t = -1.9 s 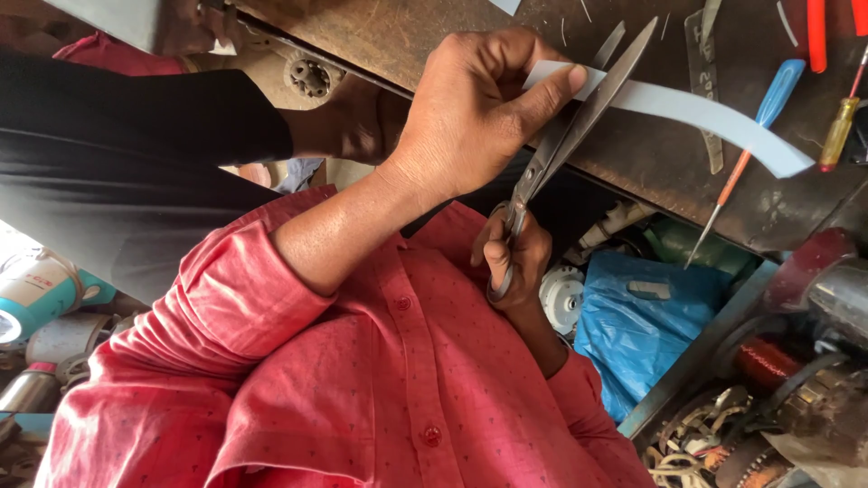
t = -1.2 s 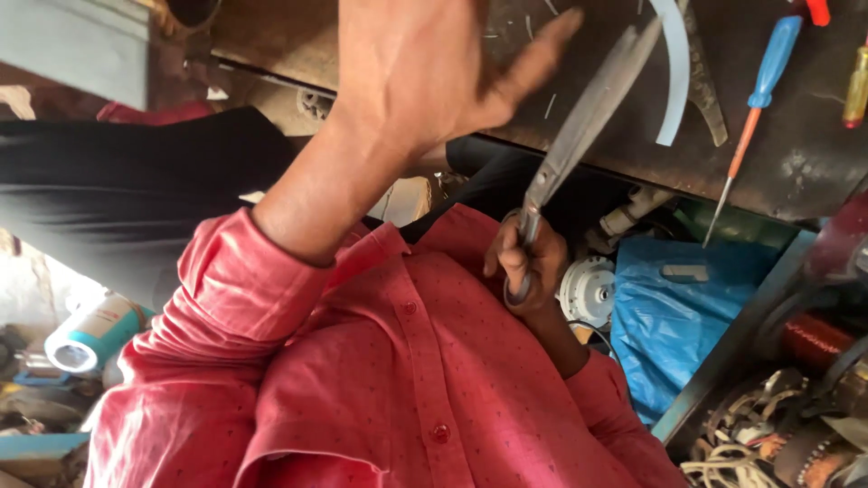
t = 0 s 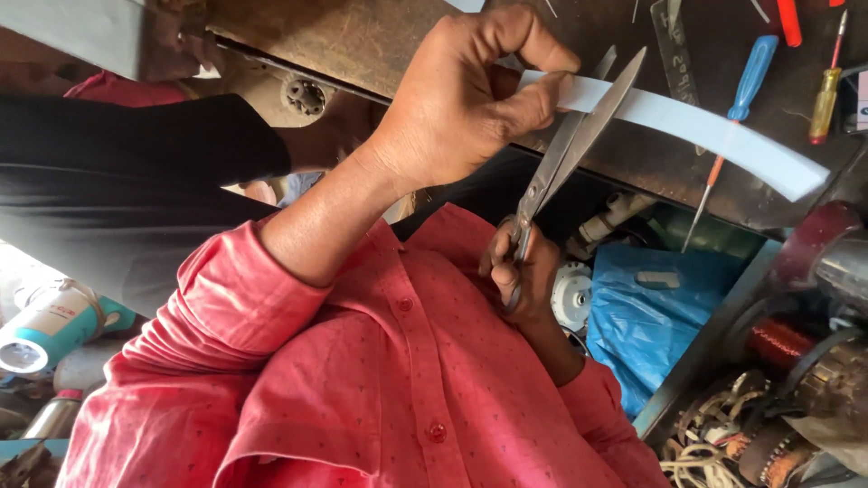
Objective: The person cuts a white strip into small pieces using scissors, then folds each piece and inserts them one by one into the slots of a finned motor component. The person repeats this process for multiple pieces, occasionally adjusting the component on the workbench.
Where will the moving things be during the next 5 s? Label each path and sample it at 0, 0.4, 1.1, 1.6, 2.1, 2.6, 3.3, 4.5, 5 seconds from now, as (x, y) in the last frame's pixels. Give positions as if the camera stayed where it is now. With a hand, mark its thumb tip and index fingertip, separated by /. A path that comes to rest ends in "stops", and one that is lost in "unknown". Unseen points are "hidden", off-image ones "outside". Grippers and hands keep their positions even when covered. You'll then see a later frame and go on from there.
large metal scissors: (553, 169) (552, 156) (563, 154) (640, 180) (647, 214) (576, 186) (555, 179) (520, 170) (595, 197)
long white strip: (685, 122) (670, 107) (660, 98) (691, 74) (676, 107) (663, 138) (637, 131) (631, 37) (631, 37)
left hand: (558, 84)/(565, 81) (558, 80)/(566, 74) (586, 76)/(588, 75) unknown
right hand: (500, 281)/(498, 248) (490, 256)/(491, 230) (506, 236)/(503, 237) (585, 256)/(560, 242) (595, 293)/(566, 269) (527, 292)/(514, 260) (496, 275)/(492, 247) (477, 250)/(481, 259) (540, 280)/(520, 267)

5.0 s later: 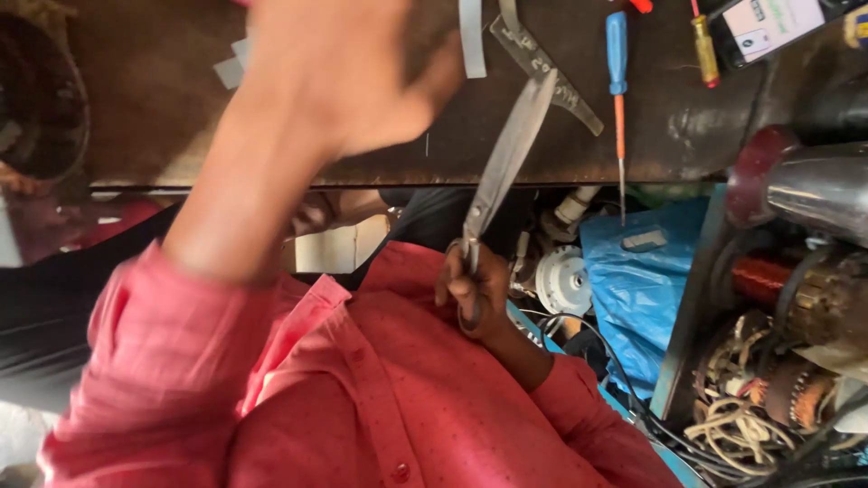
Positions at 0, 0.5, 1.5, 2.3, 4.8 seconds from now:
large metal scissors: (495, 190) (528, 215) (429, 214) (418, 213) hidden
long white strip: (471, 35) (532, 10) (490, 125) (484, 123) hidden
left hand: (450, 49)/outside outside (411, 142)/(401, 146) (411, 141)/(397, 143) (328, 222)/(335, 211)
right hand: (459, 287)/(452, 274) (476, 304)/(464, 278) (428, 293)/(434, 271) (418, 282)/(422, 269) (518, 127)/(542, 97)

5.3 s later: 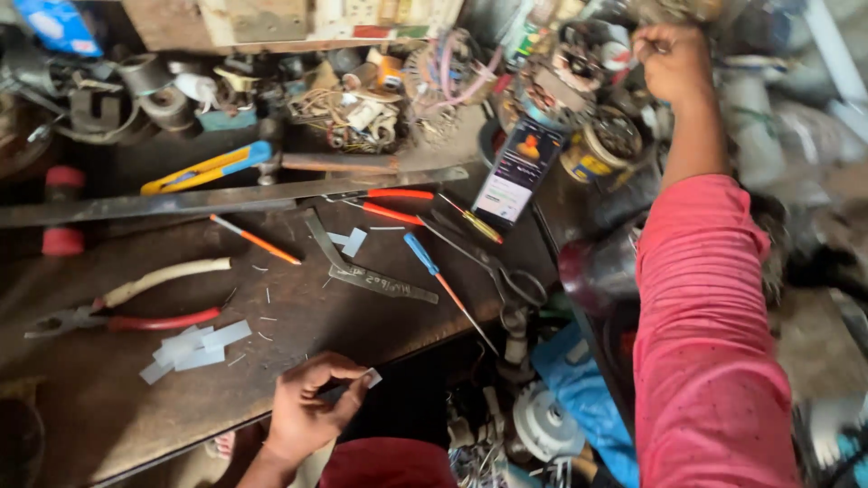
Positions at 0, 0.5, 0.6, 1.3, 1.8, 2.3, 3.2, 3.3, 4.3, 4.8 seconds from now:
small white rectangular piece: (370, 378) (354, 348) (354, 322) (310, 351) (311, 359) (297, 365) (297, 477) (302, 475) outside outside
white square sheet: hidden hidden (572, 75) (327, 326) (324, 337) (344, 280) stops
left hand: (362, 379)/(361, 372) (339, 350)/(341, 344) (335, 331)/(339, 329) (290, 358)/(299, 351) (289, 365)/(300, 356) (276, 373)/(286, 365) (282, 473)/(283, 464) (287, 473)/(293, 461) outside outside

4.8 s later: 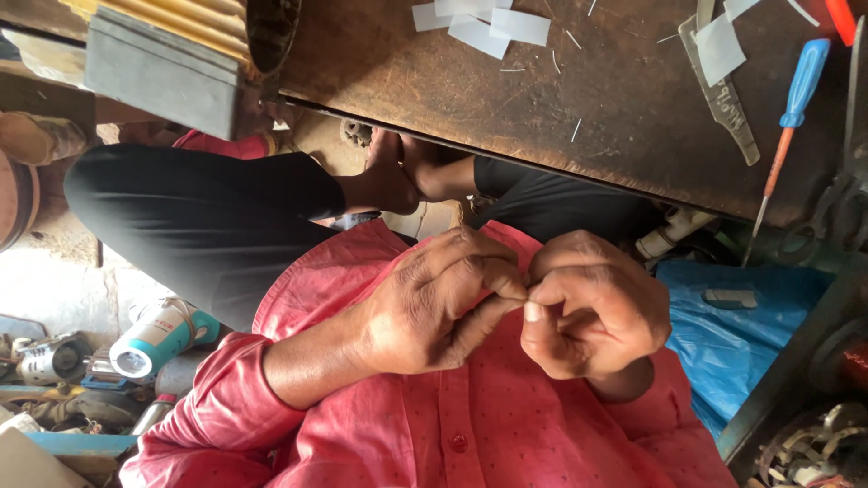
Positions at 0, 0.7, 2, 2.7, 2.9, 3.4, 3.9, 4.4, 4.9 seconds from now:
small white rectangular piece: (528, 296) (489, 216) (503, 244) (503, 243) (506, 253) (511, 287) (503, 150) (494, 111) (487, 111)
thin pointed metal blade: (705, 11) (705, 11) (705, 11) (705, 11) (705, 11) (705, 11) (705, 11) outside (677, 81)
left hand: (516, 305)/(515, 289) (478, 229)/(479, 205) (487, 230)/(497, 223) (492, 242)/(494, 234) (494, 261)/(489, 246) (501, 294)/(498, 278) (489, 153)/(491, 139) (478, 148)/(497, 111) (486, 167)/(509, 112)
right hand: (532, 287)/(543, 281) (500, 208)/(506, 201) (511, 225)/(522, 216) (512, 228)/(519, 225) (513, 254)/(523, 245) (515, 282)/(529, 275) (575, 128)/(590, 117) outside (688, 78)/(703, 72)

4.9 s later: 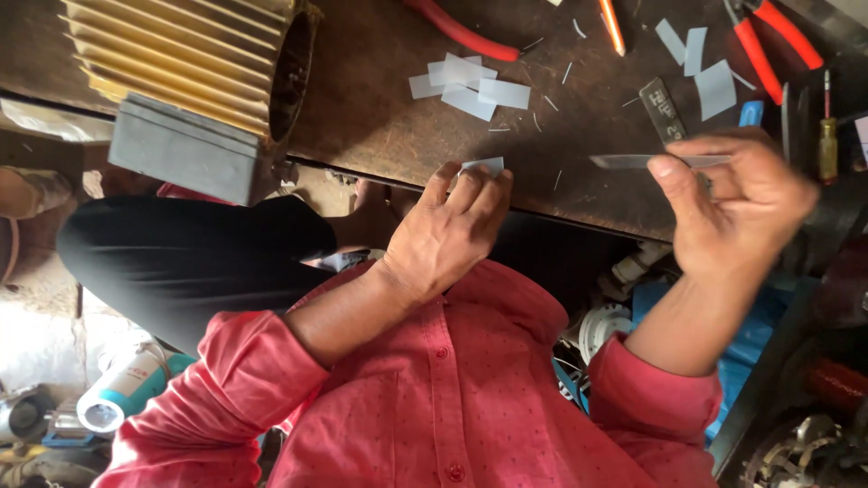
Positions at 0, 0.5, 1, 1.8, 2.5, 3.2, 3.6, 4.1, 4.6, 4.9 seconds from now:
small white rectangular piece: (483, 167) (479, 166) (479, 169) (481, 168) (478, 139) (456, 177) (467, 173) (475, 172) stops
thin pointed metal blade: (658, 161) (513, 160) (496, 149) (508, 161) (575, 175) (601, 194) (544, 168) (511, 166) (499, 155) (505, 159)
left hand: (483, 216)/(504, 168) (484, 220)/(501, 174) (488, 219)/(496, 175) (493, 219)/(502, 178) (481, 212)/(486, 144) (429, 196)/(460, 167) (451, 219)/(481, 174) (470, 220)/(480, 183) (473, 220)/(486, 184) (474, 213)/(485, 174)
right hand: (661, 146)/(673, 140) (526, 158)/(524, 159) (515, 160)/(518, 164) (522, 166)/(526, 168) (546, 164)/(556, 161) (562, 177)/(576, 176) (522, 161)/(534, 161) (508, 170)/(510, 168) (502, 158)/(510, 155) (502, 156)/(516, 154)

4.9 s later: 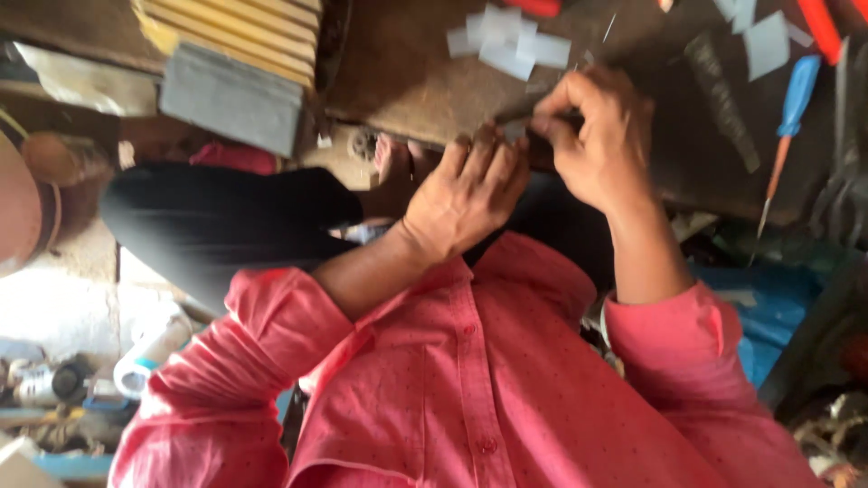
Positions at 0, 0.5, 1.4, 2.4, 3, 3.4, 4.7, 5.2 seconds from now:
small white rectangular piece: (513, 131) (515, 134) hidden (508, 186) (519, 203) (539, 223) (369, 86) (379, 91)
thin pointed metal blade: (540, 121) (550, 126) hidden (606, 95) stops
yellow finned motor housing: (237, 47) (237, 47) (237, 47) (237, 47) (237, 47) (237, 47) (237, 47) (273, 55)
left hand: (506, 178)/(518, 136) (510, 177)/(516, 140) (492, 172)/(507, 147) (500, 196)/(513, 151) (473, 227)/(475, 206) (486, 230)/(489, 224) (174, 120)/(171, 92) (204, 57)/(211, 50)
right hand: (536, 119)/(550, 117) (549, 133)/(549, 128) (541, 146)/(544, 136) (521, 190)/(525, 183) (544, 209)/(555, 207) (541, 235)/(555, 232) (377, 103)/(382, 90) (393, 106)/(396, 96)

